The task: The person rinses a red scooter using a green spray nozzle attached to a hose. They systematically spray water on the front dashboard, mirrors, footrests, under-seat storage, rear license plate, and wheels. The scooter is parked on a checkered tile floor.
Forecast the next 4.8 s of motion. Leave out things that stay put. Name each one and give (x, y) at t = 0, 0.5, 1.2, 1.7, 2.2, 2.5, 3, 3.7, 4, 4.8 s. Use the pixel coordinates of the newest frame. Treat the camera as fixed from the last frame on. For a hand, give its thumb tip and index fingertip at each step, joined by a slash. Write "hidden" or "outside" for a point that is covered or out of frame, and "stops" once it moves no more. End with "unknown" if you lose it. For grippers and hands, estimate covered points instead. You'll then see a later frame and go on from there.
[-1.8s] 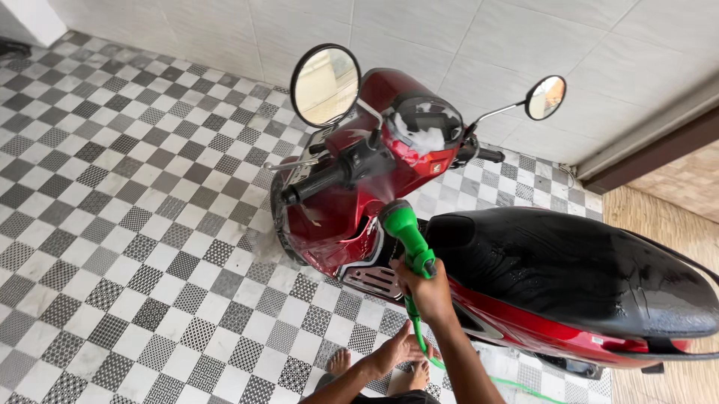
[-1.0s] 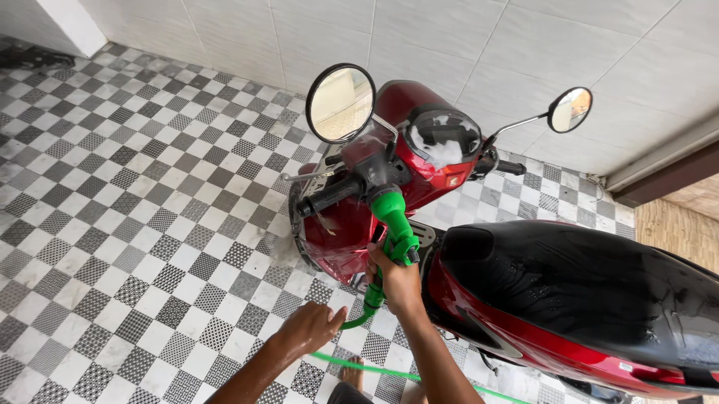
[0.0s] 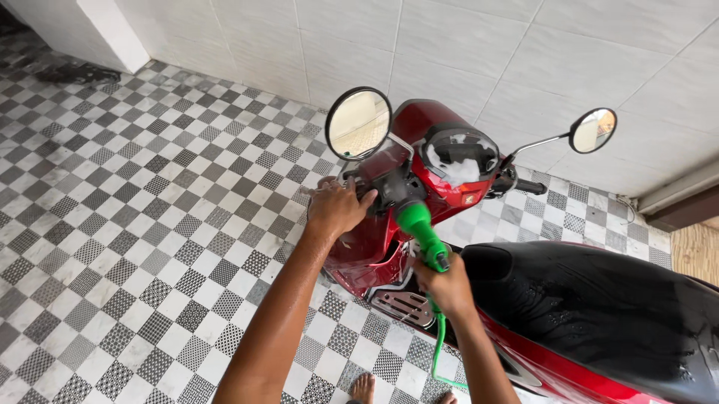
green spray nozzle with hose: (427, 238) (478, 236) (524, 222) (498, 203) (501, 171) (494, 159) (485, 152) (502, 207) (485, 216) (525, 186)
red scooter's handlebar with dashboard and mirrors: (452, 167) (462, 167) (467, 162) (476, 161) (471, 163) stops
left hand: (374, 189)/(347, 178) (416, 203)/(393, 162) (495, 177)/(474, 137) (440, 151)/(420, 137) (420, 107)/(424, 111) (410, 110)/(402, 106) (413, 115)/(409, 107) (424, 119)/(433, 109) (427, 117)/(435, 111) (443, 136)/(441, 130)
right hand: (410, 264)/(417, 284) (465, 261)/(476, 279) (513, 241)/(525, 253) (488, 224)/(509, 234) (489, 196)/(503, 210) (489, 186)/(499, 190) (481, 178)/(491, 184) (494, 233)/(508, 242) (477, 237)/(496, 242) (514, 205)/(525, 213)

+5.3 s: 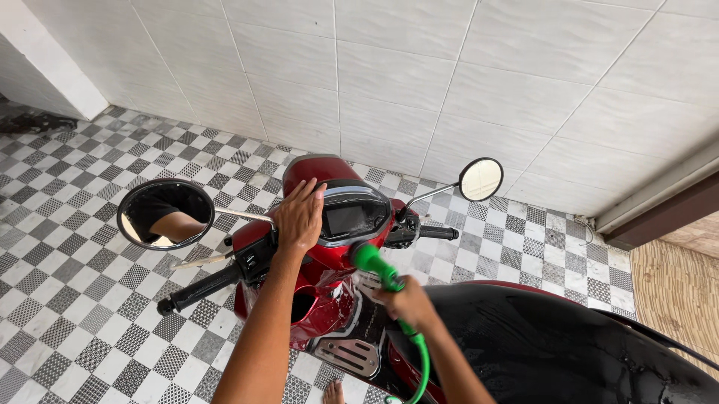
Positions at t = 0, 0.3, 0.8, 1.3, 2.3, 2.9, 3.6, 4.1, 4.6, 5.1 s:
green spray nozzle with hose: (383, 273) (367, 289) (436, 266) (443, 264) (446, 263) (439, 282) (506, 229) (504, 229) stops
left hand: (320, 195)/(327, 184) (335, 221)/(329, 198) (381, 242)/(385, 214) (386, 242)/(390, 205) (399, 210)/(393, 210) (403, 211)/(402, 186) (473, 192)/(480, 156) (469, 196)/(486, 143) (488, 176)/(487, 165) (494, 175)/(485, 166)
right hand: (374, 297)/(384, 310) (361, 313)/(370, 320) (423, 288)/(434, 305) (430, 285)/(440, 297) (433, 282)/(437, 284) (424, 299)/(430, 314) (484, 248)/(489, 263) (484, 246)/(486, 259) (482, 254)/(485, 264) (479, 250)/(487, 264)

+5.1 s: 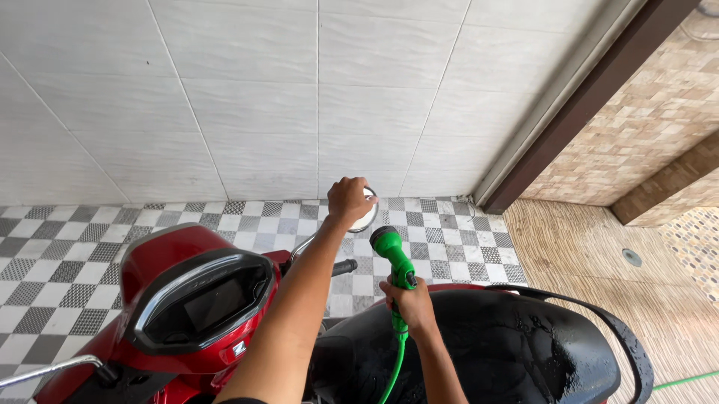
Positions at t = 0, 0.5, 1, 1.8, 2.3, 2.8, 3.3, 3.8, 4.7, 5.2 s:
green spray nozzle with hose: (398, 261) (400, 263) (400, 272) (313, 336) outside outside outside outside outside outside
red scooter's handlebar with dashboard and mirrors: (208, 309) (208, 309) (208, 309) (208, 309) (199, 325) (175, 343) (177, 337) (193, 323) (190, 329) (190, 329)
left hand: (376, 198)/(366, 190) (364, 213)/(360, 186) (346, 219)/(338, 194) (256, 307)/(263, 279) outside outside outside outside outside outside
right hand: (381, 285)/(392, 297) (384, 286)/(392, 295) (382, 296)/(394, 308) (307, 368)/(324, 384) outside outside outside outside outside outside

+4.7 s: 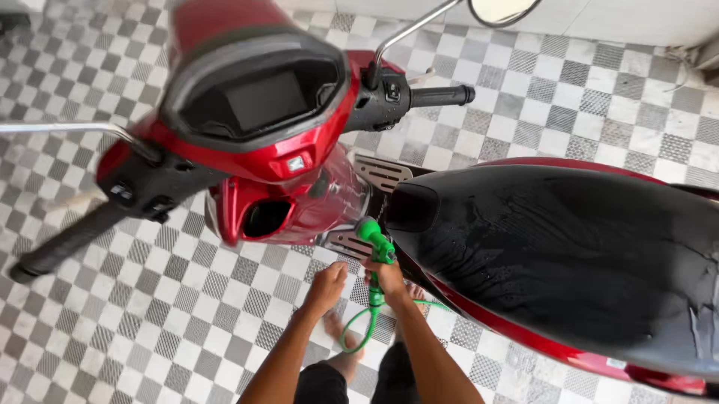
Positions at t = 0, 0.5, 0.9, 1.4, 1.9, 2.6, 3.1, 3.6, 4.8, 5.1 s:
green spray nozzle with hose: (379, 245) (369, 252) (346, 293) (338, 296) (335, 264) (330, 252) (303, 264) (347, 270) (391, 274) (376, 287)
left hand: (346, 265)/(348, 267) (357, 256)/(363, 256) (366, 321)/(357, 296) (354, 323)/(346, 296) (252, 230)/(210, 236) (269, 228)/(260, 215) (256, 223)/(255, 212) (292, 228)/(281, 220) (348, 246)/(341, 233) (347, 250)/(341, 237)
right hand: (361, 262)/(366, 265) (353, 266)/(359, 271) (342, 323)/(346, 319) (338, 311)/(344, 311) (329, 278)/(350, 283) (330, 263)/(339, 264) (307, 276)/(316, 271) (349, 279)/(355, 281) (386, 285)/(390, 292) (372, 297)/(380, 304)

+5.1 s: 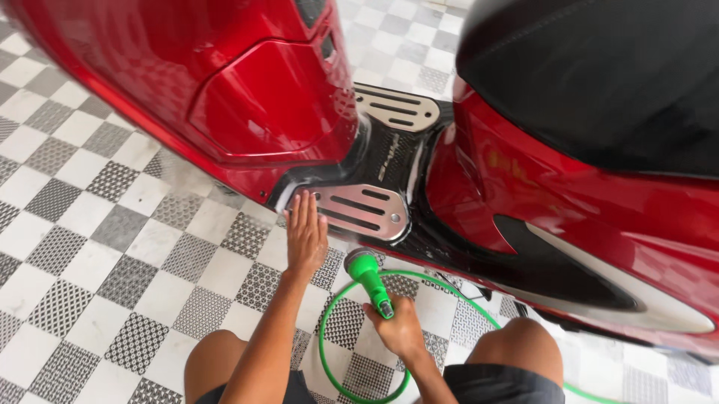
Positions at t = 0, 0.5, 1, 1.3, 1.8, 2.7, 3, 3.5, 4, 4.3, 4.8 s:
green spray nozzle with hose: (373, 285) (453, 298) (439, 281) (434, 260) (417, 228) (412, 216) (398, 214) (339, 190) (334, 191) (323, 194) (319, 215)
left hand: (322, 218)/(312, 195) (399, 249)/(389, 214) (402, 244)/(389, 214) (401, 244)/(390, 212) (405, 242)/(385, 206) (399, 251)/(382, 207) (352, 246)/(346, 212) (285, 295)/(271, 272) (264, 296)/(253, 278) (260, 300)/(250, 282) (281, 281)/(275, 269)
right hand: (364, 304)/(380, 318) (429, 314)/(440, 329) (417, 296)/(429, 308) (414, 275)/(418, 288) (407, 246)/(417, 258) (407, 224)/(415, 233) (393, 222)/(403, 230) (335, 196)/(342, 202) (330, 200)/(341, 204) (318, 200)/(326, 205) (317, 228)/(331, 232)

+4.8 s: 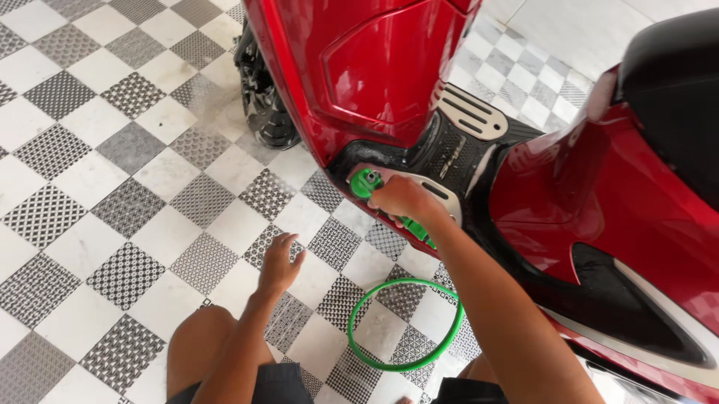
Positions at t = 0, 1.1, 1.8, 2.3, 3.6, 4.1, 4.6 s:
green spray nozzle with hose: (379, 193) (377, 232) (366, 234) (397, 254) (472, 214) (467, 189) (467, 178)
left hand: (302, 249)/(297, 235) (345, 202)/(339, 170) (337, 184)/(338, 175) (334, 174)/(327, 173) (453, 232)/(452, 199) (448, 232)/(451, 197) (435, 204)/(437, 198)
right hand: (374, 205)/(385, 213) (385, 259)/(397, 252) (378, 258)/(386, 250) (411, 284)/(417, 274) (456, 219)/(459, 243) (456, 190)/(452, 211) (458, 176)/(456, 193)

